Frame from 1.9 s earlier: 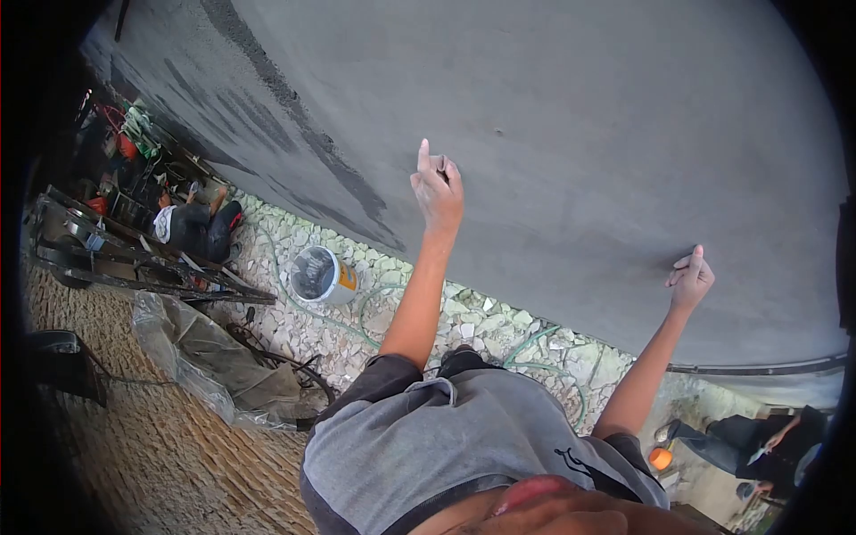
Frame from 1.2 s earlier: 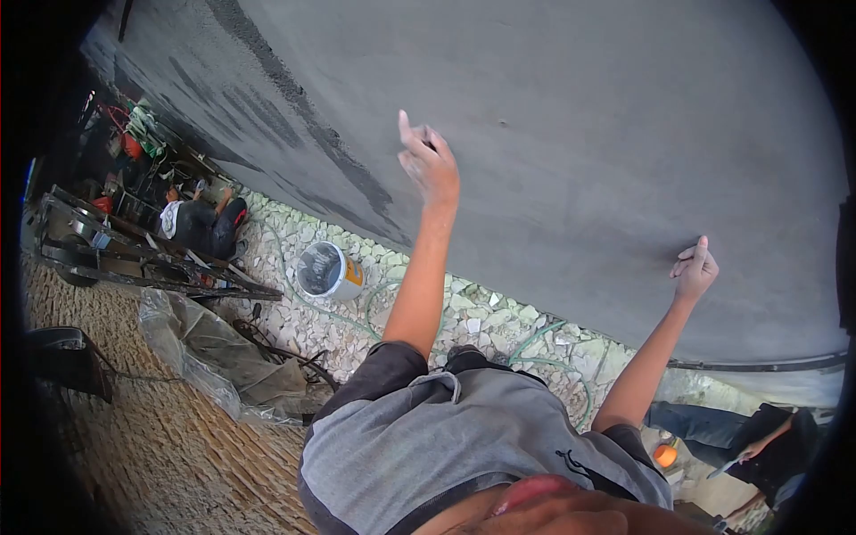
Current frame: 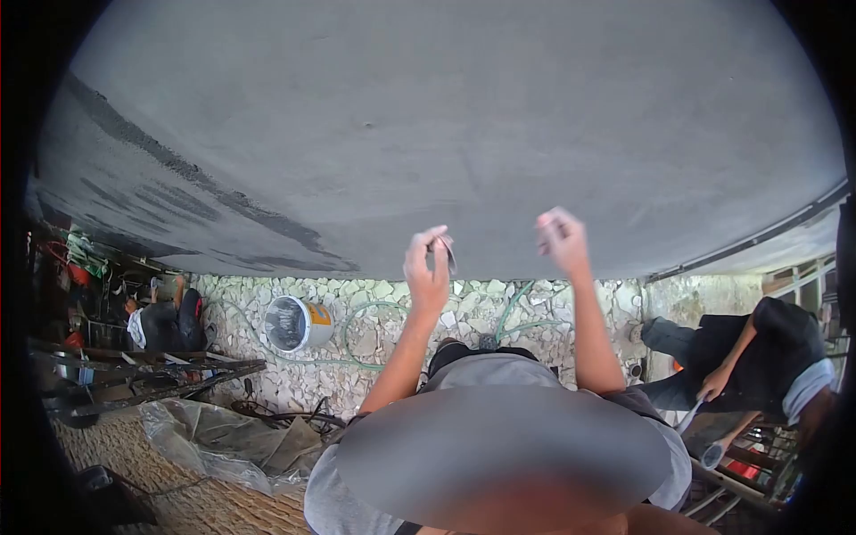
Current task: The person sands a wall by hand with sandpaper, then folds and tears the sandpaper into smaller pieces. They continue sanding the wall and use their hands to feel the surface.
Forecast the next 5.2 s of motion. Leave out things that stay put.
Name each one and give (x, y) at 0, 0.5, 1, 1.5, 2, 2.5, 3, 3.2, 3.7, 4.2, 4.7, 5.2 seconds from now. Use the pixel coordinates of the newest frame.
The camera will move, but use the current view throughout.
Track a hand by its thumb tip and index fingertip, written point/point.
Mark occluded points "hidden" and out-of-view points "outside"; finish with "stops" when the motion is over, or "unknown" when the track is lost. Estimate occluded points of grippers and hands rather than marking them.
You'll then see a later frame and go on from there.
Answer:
small piece of sandpaper: (448, 255) (466, 268) (473, 274) (481, 279) (488, 272) (497, 289) (486, 275) (490, 286) (479, 288) (462, 307) (449, 313) (464, 305)
left hand: (436, 242)/(439, 229) (457, 273)/(456, 255) (443, 279)/(450, 270) (464, 280)/(467, 262) (463, 269)/(472, 272) (483, 286)/(490, 280) (487, 291)/(482, 277) (491, 304)/(491, 291) (468, 301)/(470, 288) (449, 304)/(451, 298) (413, 291)/(426, 295) (446, 307)/(447, 302)
right hand: (542, 219)/(538, 228) (469, 288)/(470, 257) (480, 292)/(481, 264) (484, 292)/(487, 283) (510, 265)/(502, 271) (508, 273)/(510, 275) (504, 283)/(504, 274) (484, 300)/(483, 281) (489, 283)/(500, 254) (478, 301)/(474, 296) (478, 309)/(473, 303) (475, 296)/(476, 292)

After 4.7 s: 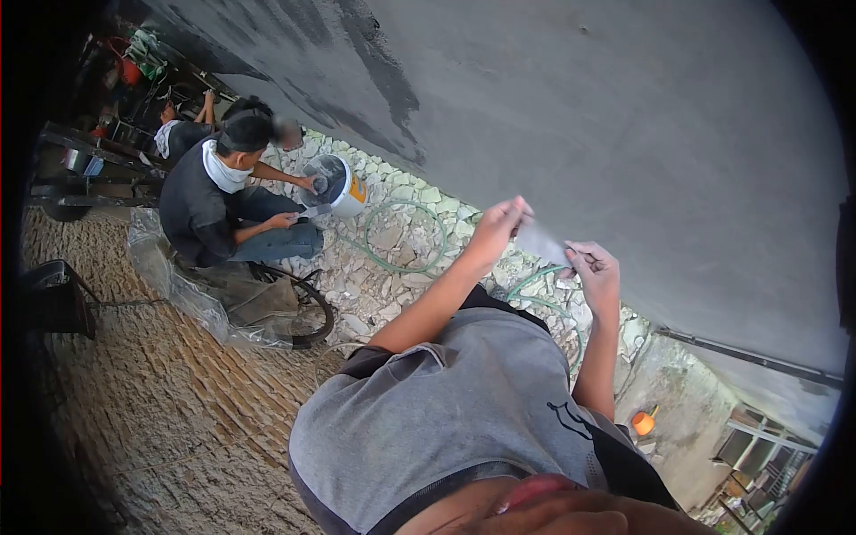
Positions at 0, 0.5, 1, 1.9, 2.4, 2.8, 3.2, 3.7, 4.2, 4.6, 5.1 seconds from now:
small piece of sandpaper: (540, 242) (560, 242) (561, 246) (574, 233) (432, 50) (528, 168) (447, 14) (388, 18) (417, 36) (427, 38) (439, 65)
left hand: (518, 200)/(527, 212) (547, 233)/(546, 230) (541, 248)/(546, 228) (551, 237)/(570, 223) (442, 56)/(435, 26) (529, 179)/(552, 162) (472, 42)/(457, 14) (432, 26)/(402, 19) (461, 48)/(430, 38) (474, 52)/(442, 40) (455, 61)/(431, 56)
right hand: (570, 253)/(567, 246) (573, 240)/(573, 237) (583, 239)/(582, 238) (588, 234)/(583, 236) (677, 225)/(668, 227) (732, 205)/(723, 204) (738, 169)/(709, 178) (733, 153)/(695, 163) (731, 152)/(694, 163) stops

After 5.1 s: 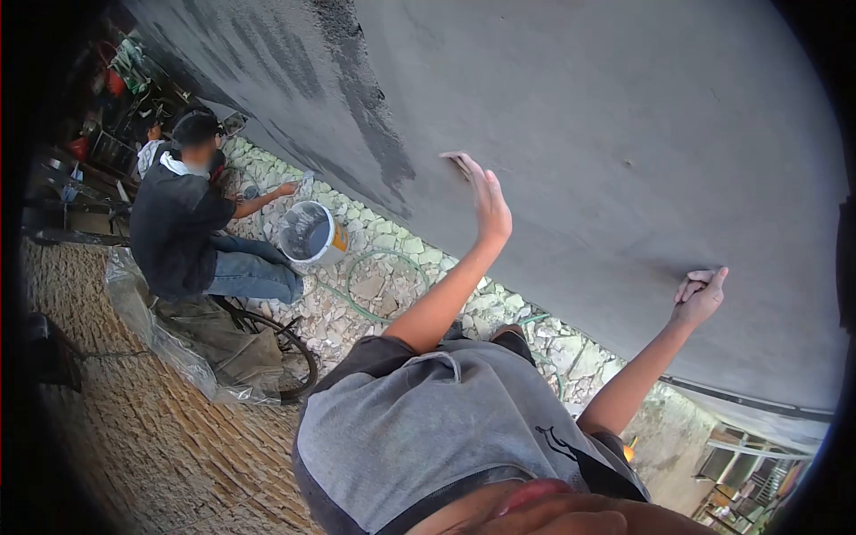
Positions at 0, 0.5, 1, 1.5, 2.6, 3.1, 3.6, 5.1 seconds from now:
small piece of sandpaper: (453, 159) (420, 160) (440, 176) (446, 185) (541, 341) (569, 387) (589, 405) (517, 434)
left hand: (474, 161)/(443, 144) (428, 159)/(434, 162) (432, 169)/(441, 173) (454, 179)/(439, 174) (557, 352)/(538, 319) (561, 414)/(564, 379) (575, 409)/(573, 389) (499, 391)/(506, 399)
right hand: (726, 272)/(693, 279) (725, 270)/(692, 278) (724, 272)/(692, 283) (709, 272)/(677, 283) (534, 357)/(535, 349) (570, 398)/(572, 390) (606, 409)/(607, 404) (535, 454)/(532, 445)

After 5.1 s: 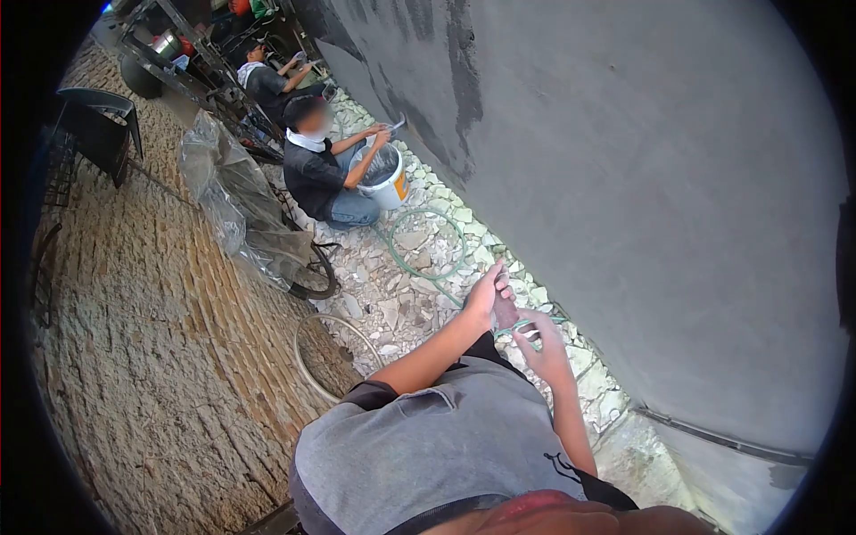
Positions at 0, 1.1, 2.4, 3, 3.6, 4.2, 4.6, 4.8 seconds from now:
small piece of sandpaper: (506, 309) (505, 303) (504, 300) (515, 305) (505, 300) (530, 290) (523, 308) (523, 306)
left hand: (500, 260)/(505, 273) (506, 237)/(509, 252) (483, 232)/(488, 252) (506, 238)/(516, 263) (483, 221)/(496, 249) (515, 240)/(544, 256) (531, 249)/(522, 276) (530, 247)/(521, 274)
right hand: (518, 333)/(518, 320) (516, 315)/(528, 323) (514, 319)/(522, 327) (514, 321)/(519, 346) (508, 317)/(513, 344) (526, 313)/(525, 340) stops

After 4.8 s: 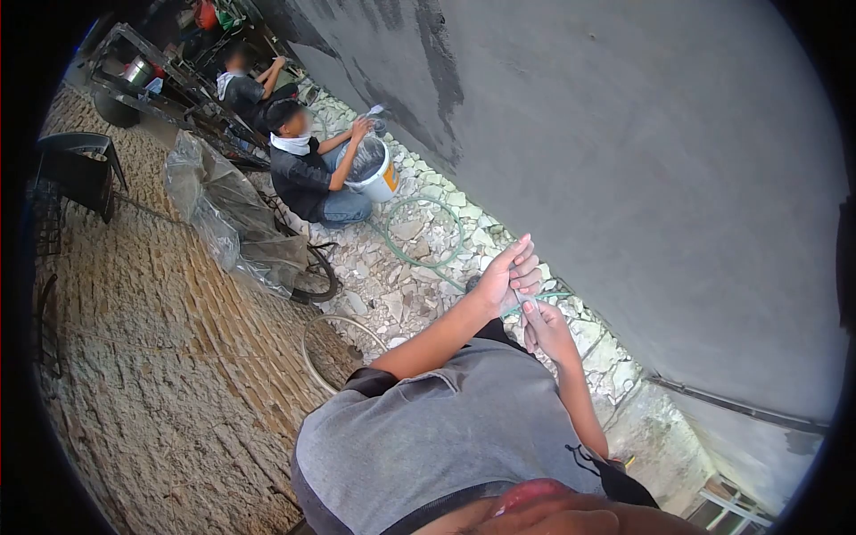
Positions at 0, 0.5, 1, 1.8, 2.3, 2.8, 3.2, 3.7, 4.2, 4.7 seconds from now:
small piece of sandpaper: (522, 296) (521, 300) (518, 300) (527, 295) (533, 290) (554, 276) (554, 277) (567, 286) stops
left hand: (523, 235)/(516, 263) (524, 238)/(515, 266) (519, 239)/(511, 267) (527, 241)/(528, 256) (526, 237)/(537, 253) (542, 257)/(556, 257) (543, 261)/(547, 256) (557, 283)/(555, 280) (559, 275)/(554, 269) (567, 286)/(560, 286)
right hand: (528, 302)/(525, 325) (527, 305)/(524, 327) (521, 305)/(519, 326) (526, 315)/(534, 308) (548, 303)/(540, 309) (572, 285)/(559, 303) (569, 295)/(568, 300) (585, 291)/(589, 288) stops

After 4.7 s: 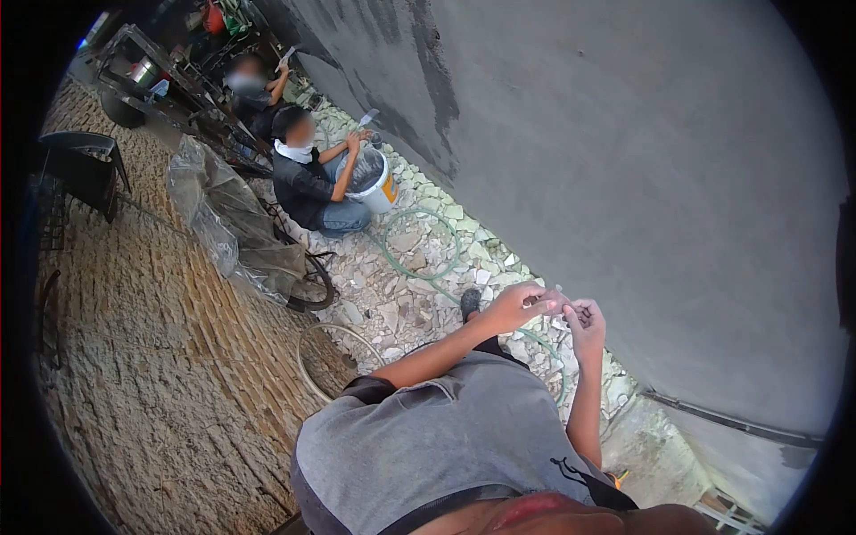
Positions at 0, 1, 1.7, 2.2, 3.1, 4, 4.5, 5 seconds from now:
small piece of sandpaper: (554, 301) (545, 254) (569, 150) (562, 138) (510, 164) (454, 92) (467, 101) (504, 63)
left hand: (551, 303)/(545, 303) (512, 213)/(512, 212) (454, 142)/(459, 150) (459, 128)/(464, 136) (468, 131)/(473, 139) (463, 96)/(466, 101) (482, 97)/(482, 104) (546, 99)/(531, 72)
right hand: (566, 308)/(570, 306) (555, 249)/(539, 252) (574, 146)/(568, 144) (565, 137)/(559, 135) (515, 157)/(509, 160) (633, 166)/(623, 169) (723, 189)/(702, 189) (725, 191)/(697, 196)

